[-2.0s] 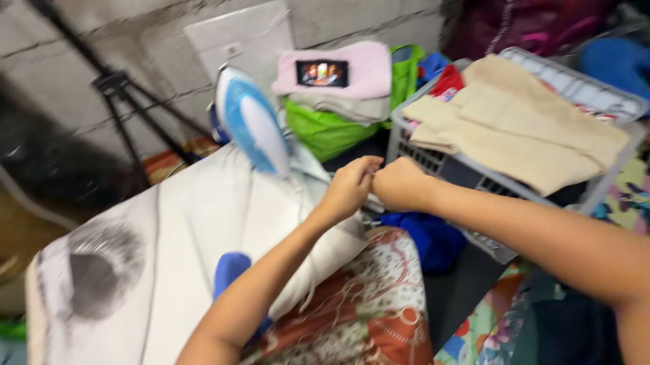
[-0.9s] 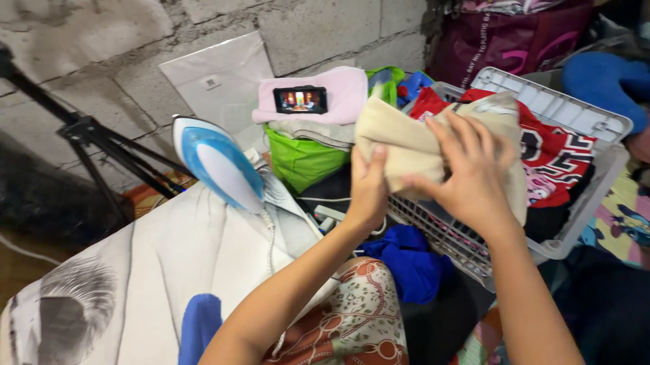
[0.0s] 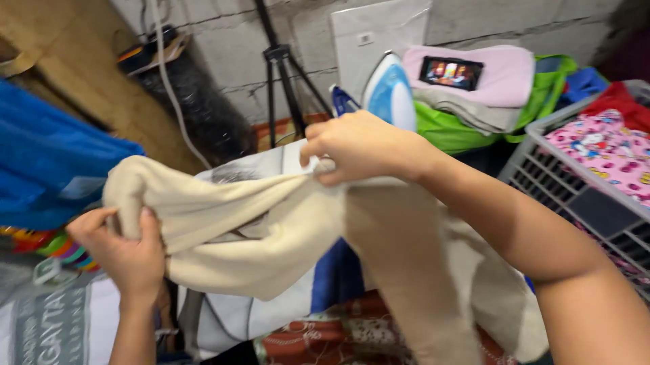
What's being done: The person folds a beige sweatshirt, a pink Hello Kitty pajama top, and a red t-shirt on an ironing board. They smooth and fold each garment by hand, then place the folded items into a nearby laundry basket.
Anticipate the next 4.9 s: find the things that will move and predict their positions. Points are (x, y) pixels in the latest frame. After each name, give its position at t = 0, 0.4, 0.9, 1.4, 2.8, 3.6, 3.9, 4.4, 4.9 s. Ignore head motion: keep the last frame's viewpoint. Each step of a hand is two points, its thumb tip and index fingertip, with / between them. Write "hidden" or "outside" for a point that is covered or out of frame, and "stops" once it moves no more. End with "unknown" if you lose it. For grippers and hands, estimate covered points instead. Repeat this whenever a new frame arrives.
beige Oxford sweatshirt: (320, 223) (295, 228) (261, 230) (249, 230) (242, 234) (259, 242) (267, 236) (263, 241) (176, 129)
left hand: (150, 209)/(116, 210) (256, 235)/(255, 215) (249, 192)/(252, 173) (161, 174)/(149, 168) (247, 199)/(259, 194) (274, 245)/(294, 216) (259, 206)/(273, 184) (240, 180)/(233, 171) (151, 174)/(139, 147)
right hand: (321, 181)/(311, 168) (323, 254)/(324, 219) (269, 198)/(275, 159) (277, 160)/(270, 147) (307, 185)/(280, 178) (303, 223)/(321, 208) (320, 218)/(332, 204) (314, 249)/(307, 230) (189, 33)/(183, 19)

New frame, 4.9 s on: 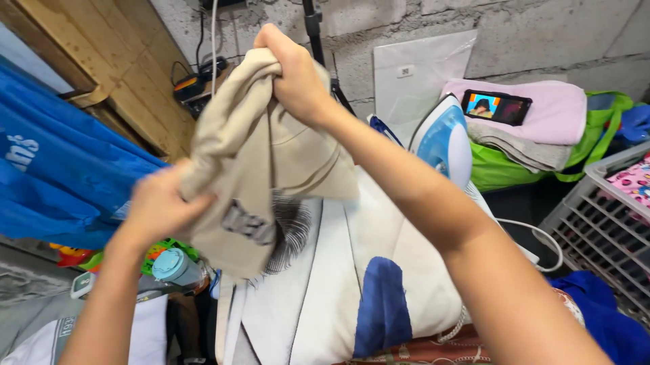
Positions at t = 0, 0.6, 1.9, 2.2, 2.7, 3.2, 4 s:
beige Oxford sweatshirt: (259, 162) (249, 123) (327, 210) (318, 209) (290, 244) (326, 247) (339, 238)
left hand: (211, 198)/(202, 170) (92, 118)/(83, 111) (229, 260)/(201, 249) (189, 277)/(197, 272) (125, 316)/(101, 306) (346, 180)/(328, 157) (349, 251)/(344, 241)
right hand: (266, 68)/(263, 56) (325, 17)/(322, 12) (321, 268)/(317, 249) (331, 253)/(316, 246) (326, 306)/(311, 284) (421, 287)/(407, 254) (463, 250)/(456, 219)

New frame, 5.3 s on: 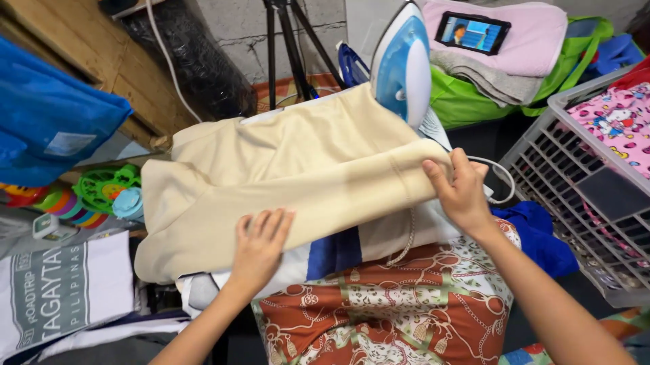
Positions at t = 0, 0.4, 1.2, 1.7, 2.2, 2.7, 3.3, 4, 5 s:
beige Oxford sweatshirt: (289, 177) (300, 171) (275, 174) (302, 177) (304, 184) (288, 183) (298, 186) (300, 188) (300, 195)
left hand: (275, 245)/(289, 211) (183, 258)/(157, 237) (81, 276)/(88, 279) (202, 225)/(192, 218) (198, 223)/(185, 221) (200, 220)/(166, 214) (190, 197)/(185, 176) (164, 267)/(182, 239) (172, 154)/(183, 162)
right hand: (424, 170)/(442, 170) (298, 254)/(282, 226) (279, 240)/(266, 239) (154, 197)/(134, 183) (172, 217)/(161, 202) (163, 218)/(164, 198) (261, 101)/(265, 88) (367, 199)/(360, 186) (255, 116)/(262, 124)

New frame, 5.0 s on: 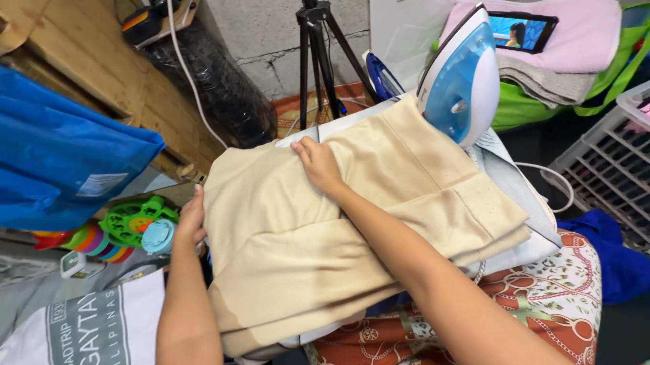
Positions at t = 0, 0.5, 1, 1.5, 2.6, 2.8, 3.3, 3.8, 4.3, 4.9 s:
beige Oxford sweatshirt: (340, 223) (334, 222) (348, 245) (348, 263) (342, 242) (332, 237) (338, 227) (331, 238) (344, 234) (344, 232)
left hand: (199, 188)/(210, 194) (159, 185)/(149, 192) (201, 324)/(190, 294) (333, 289)/(334, 256) (378, 254)/(381, 216) (305, 230)/(304, 213) (193, 251)/(208, 250) (194, 270)/(188, 257) (222, 246)/(228, 236) (219, 246)/(225, 256)
right hand: (291, 145)/(297, 152) (290, 153)/(297, 144) (373, 236)/(366, 227) (469, 224)/(457, 213) (411, 231)/(401, 189) (395, 223)/(403, 193) (244, 168)/(243, 186) (235, 79)/(216, 79) (427, 150)/(449, 101) (265, 221)/(264, 207)

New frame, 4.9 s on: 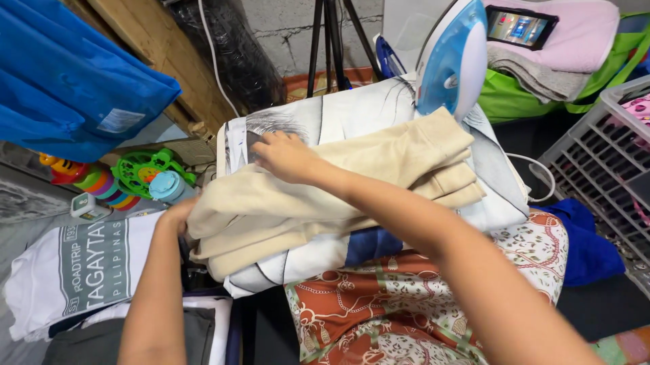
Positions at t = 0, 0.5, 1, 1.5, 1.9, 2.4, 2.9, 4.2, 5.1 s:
beige Oxford sweatshirt: (330, 193) (330, 184) (330, 180) (324, 183) (317, 178) (316, 183) (335, 176) (327, 183) (327, 184)
left hand: (216, 195)/(220, 206) (194, 186)/(202, 196) (177, 200)/(182, 200) (132, 200)/(137, 188) (126, 214)/(130, 202) (118, 201)/(124, 198) (228, 215)/(231, 181) (302, 185)/(296, 152) (342, 168)/(340, 147)
right hand: (259, 164)/(260, 152) (259, 153)/(263, 150) (216, 193)/(204, 165) (226, 209)/(202, 199) (218, 219)/(192, 218) (275, 149)/(279, 148) (258, 199)/(258, 182) (365, 182)/(372, 153) (417, 159)/(434, 136)

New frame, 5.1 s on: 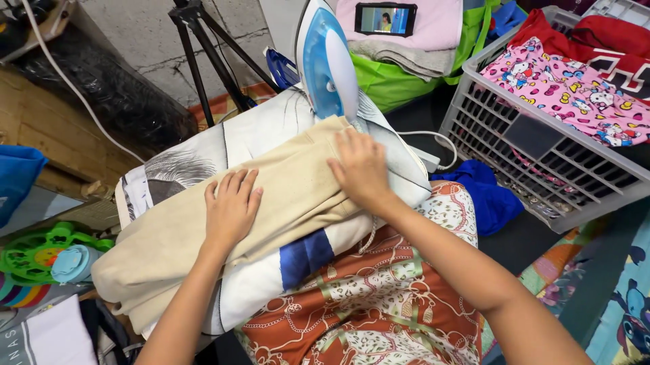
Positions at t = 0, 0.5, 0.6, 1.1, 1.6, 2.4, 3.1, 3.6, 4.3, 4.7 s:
beige Oxford sweatshirt: (249, 213) (241, 214) (238, 219) (221, 183) (274, 206) (236, 221) (230, 223) (127, 148) (252, 208) (244, 209)
left hand: (260, 191)/(253, 171) (263, 195)/(258, 174) (264, 196)/(259, 175) (232, 163)/(204, 133) (246, 152)/(263, 138) (167, 235)/(143, 216) (207, 257)/(200, 234) (50, 178)/(130, 138) (167, 188)/(184, 186) (161, 170)/(171, 166)
right hand: (327, 163)/(338, 136) (330, 164)/(353, 148) (326, 168)/(338, 155) (305, 82)/(286, 63) (273, 103)/(271, 70) (249, 203)/(250, 182) (273, 184)/(282, 191) (191, 158)/(113, 146) (235, 127)/(246, 139) (223, 127)/(229, 132)

